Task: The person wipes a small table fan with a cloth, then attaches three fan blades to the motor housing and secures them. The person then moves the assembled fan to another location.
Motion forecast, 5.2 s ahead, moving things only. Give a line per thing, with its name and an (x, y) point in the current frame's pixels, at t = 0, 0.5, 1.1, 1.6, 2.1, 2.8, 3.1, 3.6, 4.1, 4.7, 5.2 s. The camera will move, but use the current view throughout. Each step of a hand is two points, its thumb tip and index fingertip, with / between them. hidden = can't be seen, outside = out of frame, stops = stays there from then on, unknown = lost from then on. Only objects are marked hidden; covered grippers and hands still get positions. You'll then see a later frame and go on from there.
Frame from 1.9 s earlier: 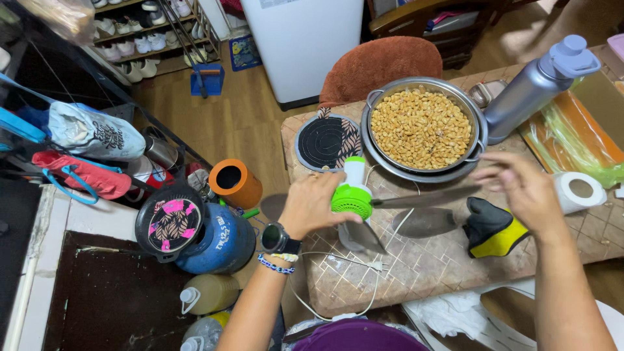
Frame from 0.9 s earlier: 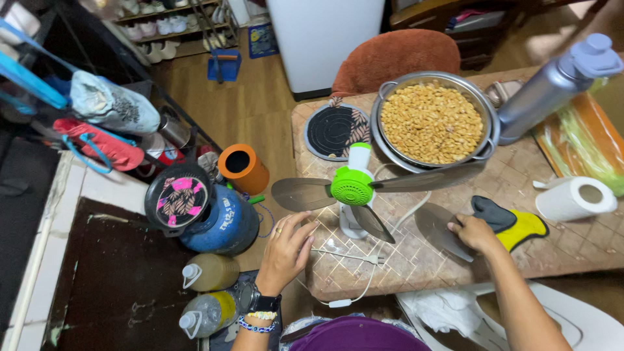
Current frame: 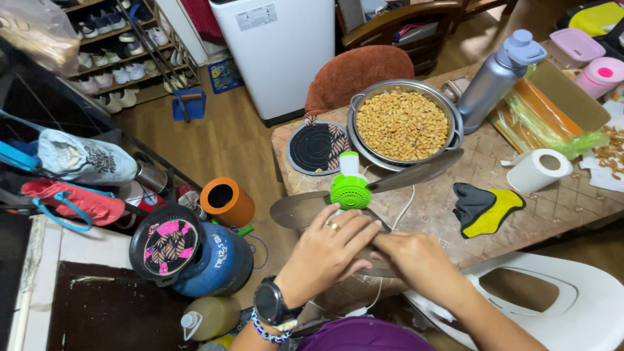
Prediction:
translucent grey fan blade: (375, 261) (332, 184) (276, 150) (282, 147) (296, 138) (302, 139) (303, 143) (297, 150) (309, 149) stops
left hand: (367, 266)/(375, 224) (326, 205)/(328, 181) (280, 153)/(286, 148) (302, 159)/(296, 143) (313, 153)/(312, 140) (319, 158)/(317, 145) (325, 163)/(322, 156) (316, 172)/(309, 154) (279, 241)/(278, 229) (291, 240)/(284, 206) (309, 317)/(287, 289)
right hand: (376, 255)/(376, 242) (352, 194)/(357, 182) (355, 224)/(354, 196) (372, 228)/(376, 223) (369, 207)/(371, 196) (364, 201)/(364, 195) (363, 201)/(363, 195) (367, 200)/(367, 194) (399, 267)/(397, 259) (404, 296)/(397, 281) (397, 312)/(387, 302)

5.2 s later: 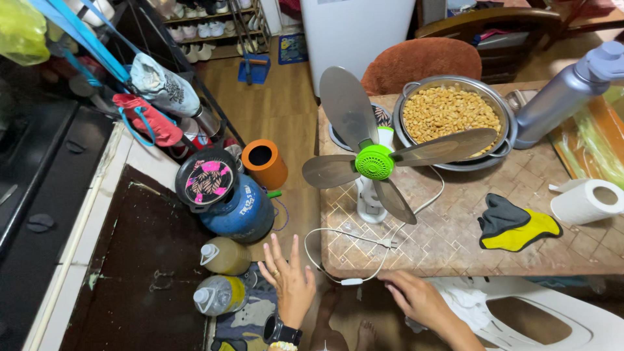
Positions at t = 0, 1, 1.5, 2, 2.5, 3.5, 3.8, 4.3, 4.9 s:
small green and white table fan: (374, 164) (374, 164) (379, 167) (390, 170) (392, 171) (409, 159) (408, 150) (398, 172) (403, 164)
translucent grey fan blade: (348, 108) (348, 108) (343, 119) (355, 129) (357, 131) (345, 106) (352, 102) (360, 130) (369, 117)
grey and yellow cloth: (515, 224) (519, 225) (467, 220) (400, 195) (405, 202) (363, 119) (380, 146) (472, 214) (507, 144)
left hand: (307, 268)/(294, 236) (359, 182)/(345, 153) (371, 187)/(366, 155) (376, 190)/(376, 167) (375, 196)/(374, 165) (331, 144)/(354, 125) (323, 134)/(355, 110) (395, 197)/(387, 169) (395, 179)/(391, 150)
right hand: (390, 289)/(383, 277) (478, 231)/(494, 208) (487, 225)/(496, 227) (381, 216)/(382, 192) (393, 222)/(395, 197) (349, 144)/(367, 111) (365, 174)/(364, 148) (479, 216)/(493, 205) (530, 134)/(554, 125)

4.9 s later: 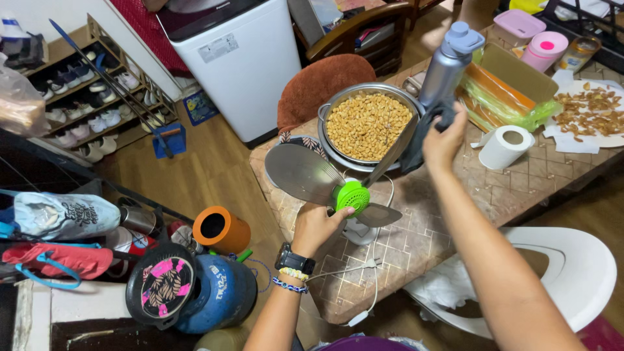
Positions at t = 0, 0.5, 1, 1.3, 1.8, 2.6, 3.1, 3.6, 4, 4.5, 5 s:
small green and white table fan: (352, 199) (361, 208) stops
translucent grey fan blade: (301, 175) (314, 183) stops
grey and yellow cloth: (425, 135) (449, 212) (435, 262) (461, 298) (422, 305) (373, 346) outside outside outside outside outside
white power cord with plug and switch: (363, 291) (363, 291) (367, 299) (404, 313) (427, 337) outside outside outside outside outside outside
left hand: (351, 211)/(335, 184) (294, 281)/(293, 276) (345, 282)/(341, 279) (379, 296)/(378, 290) outside/(439, 348) outside outside outside (301, 335)/(316, 319) (365, 350)/outside (197, 333)/(215, 321)
right hand: (438, 119)/(451, 106) (453, 206)/(460, 194) (478, 248)/(456, 244) (506, 265)/(467, 273) (421, 302)/(405, 291) (394, 332)/(373, 323) outside outside outside outside outside

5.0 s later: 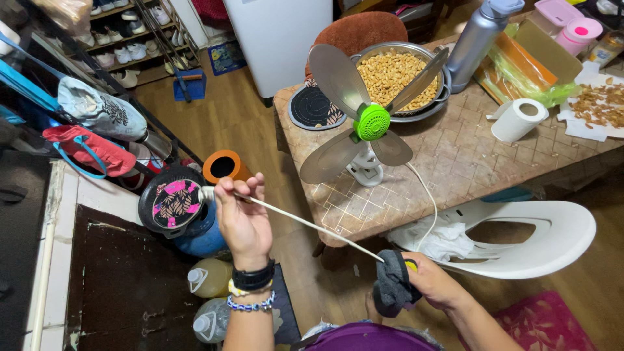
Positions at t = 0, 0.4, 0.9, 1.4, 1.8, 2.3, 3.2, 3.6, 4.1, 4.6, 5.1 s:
grey and yellow cloth: (394, 283) (384, 283) (379, 294) (413, 260) (385, 310) (392, 291) (384, 296) (380, 293) (379, 296) (386, 297) (427, 249)
white power cord with plug and switch: (322, 230) (353, 245) (365, 249) (382, 266) (380, 270) (373, 254) (375, 270) (365, 250) (365, 250) (317, 234) (335, 309)
left hand: (218, 187)/(233, 182) (325, 232)/(364, 209) (361, 236)/(387, 238) (304, 212)/(327, 219) (309, 215)/(338, 202) (386, 250)/(408, 250) (369, 231)/(387, 240) (371, 237)/(389, 245) (377, 244)/(393, 251) (266, 200)/(284, 198) (319, 259)/(322, 244)
right hand: (393, 266)/(388, 275) (388, 256)/(379, 261) (391, 259)/(372, 259) (424, 255)/(406, 235) (386, 292)/(374, 283) (385, 264)/(371, 270) (389, 272)/(368, 269) (383, 253)/(364, 253) (387, 253)/(370, 247) (384, 280)/(380, 284) (400, 278)/(392, 271)

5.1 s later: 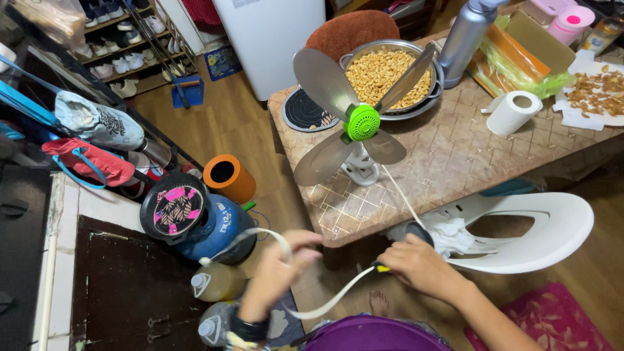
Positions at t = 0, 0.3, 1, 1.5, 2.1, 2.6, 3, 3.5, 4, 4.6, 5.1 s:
small green and white table fan: (362, 124) (362, 124) (362, 124) (362, 124) (362, 124) (355, 124) (355, 120) (258, 112) (214, 83) (228, 8) outside
translucent grey fan blade: (325, 83) (325, 83) (325, 83) (325, 83) (325, 83) (312, 89) (293, 112) (176, 103) (124, 82) outside outside
grey and yellow cloth: (413, 240) (376, 235) (388, 183) (411, 171) (431, 162) stops
white power cord with plug and switch: (327, 302) (343, 267) (347, 235) (315, 205) (321, 203) (307, 214) (286, 204) (228, 161) hidden hidden hidden
left hand: (309, 253)/(313, 238) (365, 274)/(367, 257) (342, 241)/(349, 251) (297, 224)/(307, 229) (325, 220)/(327, 215) (307, 228)/(312, 224) (276, 222)/(283, 221) (210, 172)/(207, 169) (211, 131)/(212, 124) (217, 41)/(219, 37) outside
right hand: (392, 270)/(384, 264) (378, 262)/(371, 255) (405, 192)/(392, 185) (442, 178)/(427, 168) (414, 136)/(398, 131) (364, 144)/(351, 127) (344, 139)/(338, 138) (300, 143)/(295, 142) (242, 128)/(238, 127) (261, 62)/(260, 62) (284, 23)/(284, 22)

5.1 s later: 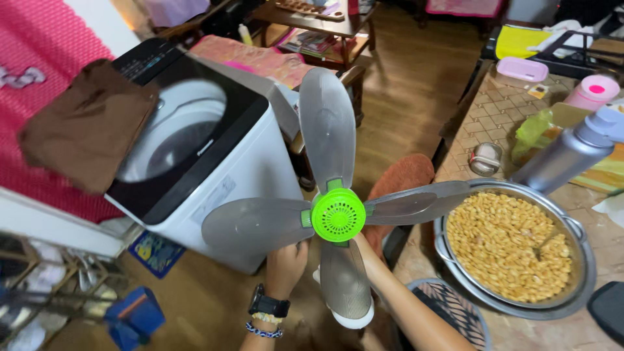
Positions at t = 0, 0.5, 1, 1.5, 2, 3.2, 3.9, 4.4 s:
small green and white table fan: (337, 215) (348, 148) (417, 87) (428, 54) outside outside outside outside
translucent grey fan blade: (256, 224) (271, 115) (365, 38) (389, 7) outside outside outside outside
white power cord with plug and switch: hidden (316, 189) (354, 121) (385, 66) (410, 21) outside (440, 7) outside
left hand: (306, 239)/(305, 231) (287, 185)/(284, 164) (338, 137)/(343, 119) (378, 87)/(382, 80) (378, 56)/(381, 50) (429, 44)/(430, 37) (435, 28)/(433, 30) outside
right hand: (338, 229)/(332, 225) (336, 174)/(335, 176) (402, 116)/(405, 110) (419, 84)/(429, 81) (423, 32)/(425, 31) outside outside outside

